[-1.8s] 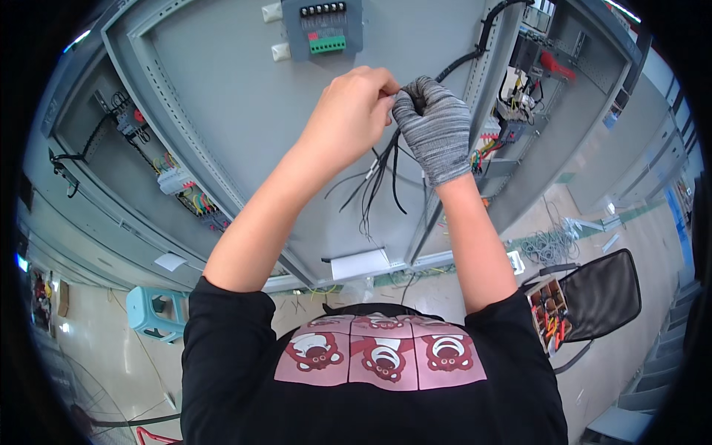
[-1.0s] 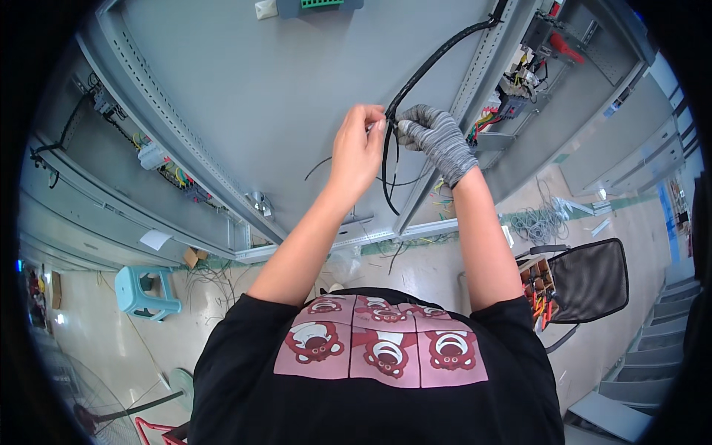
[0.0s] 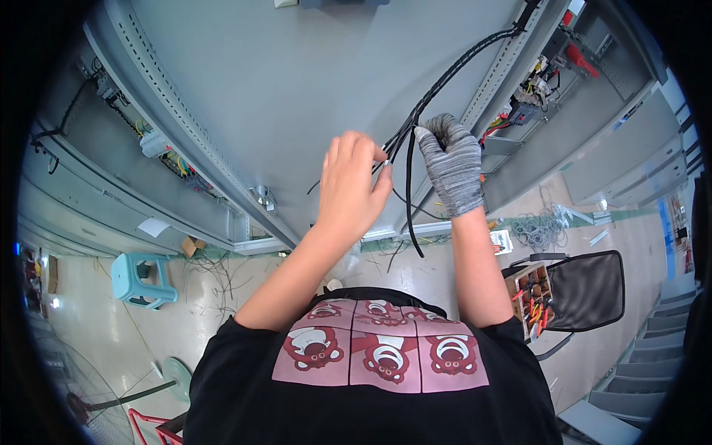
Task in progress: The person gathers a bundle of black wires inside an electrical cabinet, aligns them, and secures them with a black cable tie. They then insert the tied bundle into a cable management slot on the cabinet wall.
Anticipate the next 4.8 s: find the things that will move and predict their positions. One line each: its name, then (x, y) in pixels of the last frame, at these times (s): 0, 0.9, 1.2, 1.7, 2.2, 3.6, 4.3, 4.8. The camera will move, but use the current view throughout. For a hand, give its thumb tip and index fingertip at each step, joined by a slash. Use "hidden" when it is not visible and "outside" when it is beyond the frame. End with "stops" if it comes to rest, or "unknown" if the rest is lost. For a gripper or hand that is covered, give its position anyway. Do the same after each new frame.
black wire bundle with spiral wrap: (409, 125) (408, 126) (408, 121) (404, 115) (398, 116) (382, 94) (396, 103) (402, 106)
left hand: (384, 162)/(377, 150) (413, 136)/(406, 130) (397, 125)/(403, 111) (386, 110)/(373, 118) (403, 157)/(394, 155) (366, 96)/(370, 93) (385, 101)/(386, 100) (388, 104)/(389, 102)
right hand: (418, 129)/(425, 134) (417, 132)/(417, 132) (417, 132)/(416, 133) (412, 125)/(415, 128) (406, 118)/(406, 120) (419, 110)/(424, 101) (380, 164)/(368, 155) (376, 131)/(383, 136)

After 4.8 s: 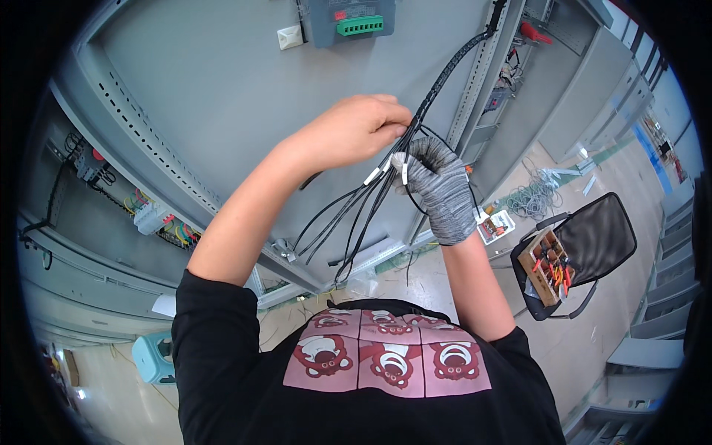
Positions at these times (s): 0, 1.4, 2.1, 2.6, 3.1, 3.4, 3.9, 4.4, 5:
black wire bundle with spiral wrap: (413, 129) (414, 145) (416, 148) (416, 146) (420, 148) (418, 148) (420, 150) (412, 142) (376, 97)
left hand: (402, 130)/(401, 127) (382, 178)/(373, 175) (377, 190)/(377, 171) (374, 190)/(378, 173) (392, 194)/(390, 187) (410, 150)/(416, 145) (413, 154)/(413, 151) (415, 150)/(406, 145) (373, 106)/(374, 98)
right hand: (395, 158)/(400, 161) (399, 173)/(397, 170) (402, 172)/(398, 170) (400, 171)/(396, 169) (407, 175)/(400, 166) (410, 176)/(401, 167) (408, 174)/(401, 165) (414, 170)/(420, 146) (397, 110)/(390, 99)

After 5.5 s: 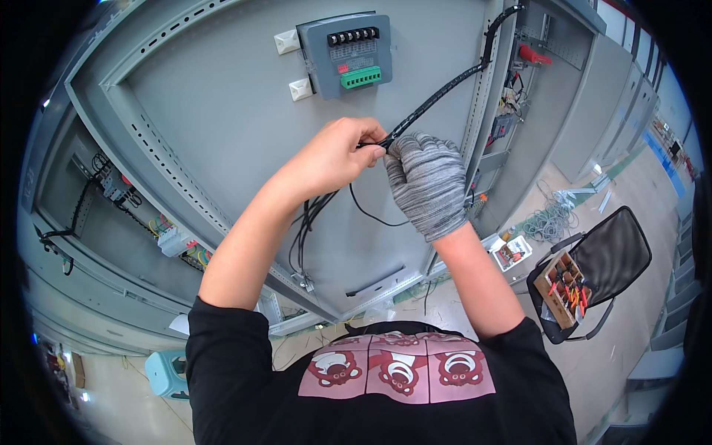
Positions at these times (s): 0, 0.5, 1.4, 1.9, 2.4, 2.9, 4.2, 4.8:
black wire bundle with spiral wrap: (386, 144) (397, 156) (388, 148) (417, 168) (402, 163) (413, 166) (439, 195) (442, 192)
left hand: (380, 151)/(379, 147) (390, 158)/(391, 149) (372, 172)/(381, 160) (403, 179)/(402, 166) (384, 166)/(384, 163) (416, 172)/(398, 176) (447, 190)/(438, 196) (449, 186)/(440, 194)
right hand: (393, 158)/(399, 153) (385, 180)/(381, 190) (385, 159)/(377, 158) (390, 156)/(394, 162) (405, 175)/(392, 173) (411, 182)/(399, 183) (415, 297)/(394, 297) (434, 254)/(436, 242)

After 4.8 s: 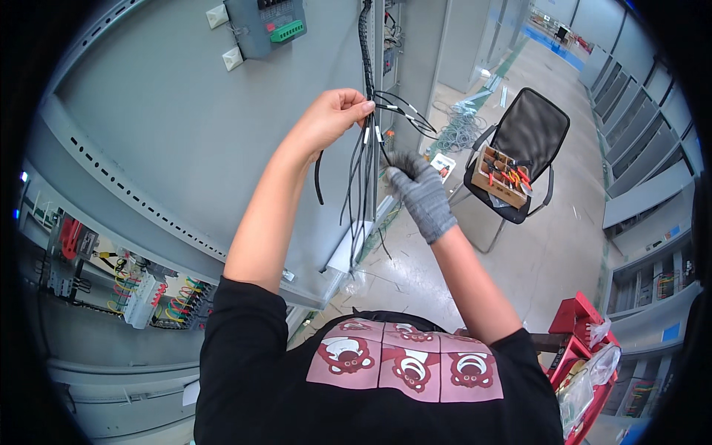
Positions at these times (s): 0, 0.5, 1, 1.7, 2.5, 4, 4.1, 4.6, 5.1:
black wire bundle with spiral wrap: (370, 113) (370, 111) (361, 109) (362, 111) (361, 112) (321, 108) (319, 106) (311, 111) (300, 106)
left hand: (375, 104)/(369, 115) (374, 104)/(368, 114) (366, 105)/(359, 116) (366, 104)/(359, 117) (367, 106)/(363, 118) (321, 105)/(321, 107) (325, 101)/(329, 103) (319, 100)/(324, 105) (310, 98)/(315, 101)
right hand: (387, 168)/(383, 159) (368, 144)/(367, 140) (376, 134)/(374, 134) (374, 141)/(377, 140) (369, 149)/(373, 148) (399, 180)/(402, 168) (458, 203)/(464, 185) (615, 395)/(614, 397) (583, 382)/(582, 395)

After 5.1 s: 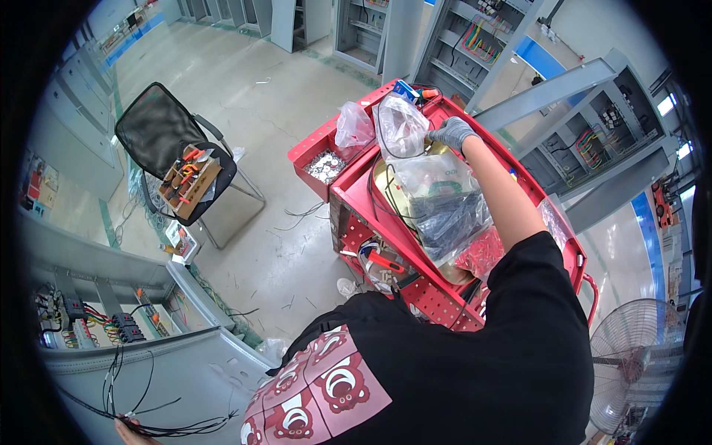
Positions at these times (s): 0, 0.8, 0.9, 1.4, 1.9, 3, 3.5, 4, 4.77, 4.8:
black wire bundle with spiral wrap: (120, 418) (123, 417) (113, 407) (117, 415) (117, 415) (120, 416) (111, 409) (108, 403) (109, 411) (110, 412)
single black wire with white label: (421, 147) (226, 173) (145, 281) (114, 381) (134, 399) (123, 408) (121, 401) (117, 398) hidden hidden
left hand: (113, 416)/(114, 408) (126, 424)/(120, 427) (121, 397)/(110, 390) (132, 403)/(137, 407) (146, 408)/(148, 410) (126, 417)/(127, 414) (121, 412)/(121, 413) (118, 403)/(119, 404) (115, 411)/(118, 414) (116, 412)/(119, 415)
right hand: (425, 136)/(443, 136) (195, 70)/(198, 75) (100, 217)/(112, 213) (88, 348)/(92, 346) (128, 382)/(120, 390) (116, 400)/(113, 404) (117, 391)/(112, 394) (112, 386)/(109, 393) (115, 399)/(111, 403) (116, 400)/(112, 404)

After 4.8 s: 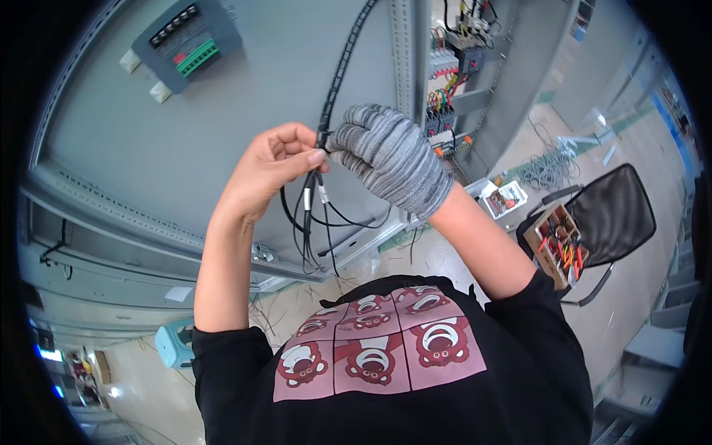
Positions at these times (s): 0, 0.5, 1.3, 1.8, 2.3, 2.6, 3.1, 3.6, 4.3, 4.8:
black wire bundle with spiral wrap: (320, 151) (298, 145) (306, 139) (308, 139) (309, 140) (311, 139) (312, 136) (316, 135) (314, 136) (309, 132)
left hand: (323, 152)/(319, 150) (300, 146)/(303, 142) (303, 160)/(304, 144) (302, 161)/(305, 148) (305, 156)/(309, 145) (320, 155)/(312, 149) (312, 142)/(301, 133) (312, 137)/(305, 139) (316, 142)/(306, 147) (315, 139)/(303, 137)
right hand: (345, 153)/(338, 141) (436, 166)/(427, 161) (445, 166)/(429, 154) (437, 172)/(430, 153) (443, 165)/(436, 158) (453, 162)/(446, 160) (449, 167)/(442, 165) (445, 171)/(438, 167) (455, 174)/(451, 167) (344, 147)/(340, 117)

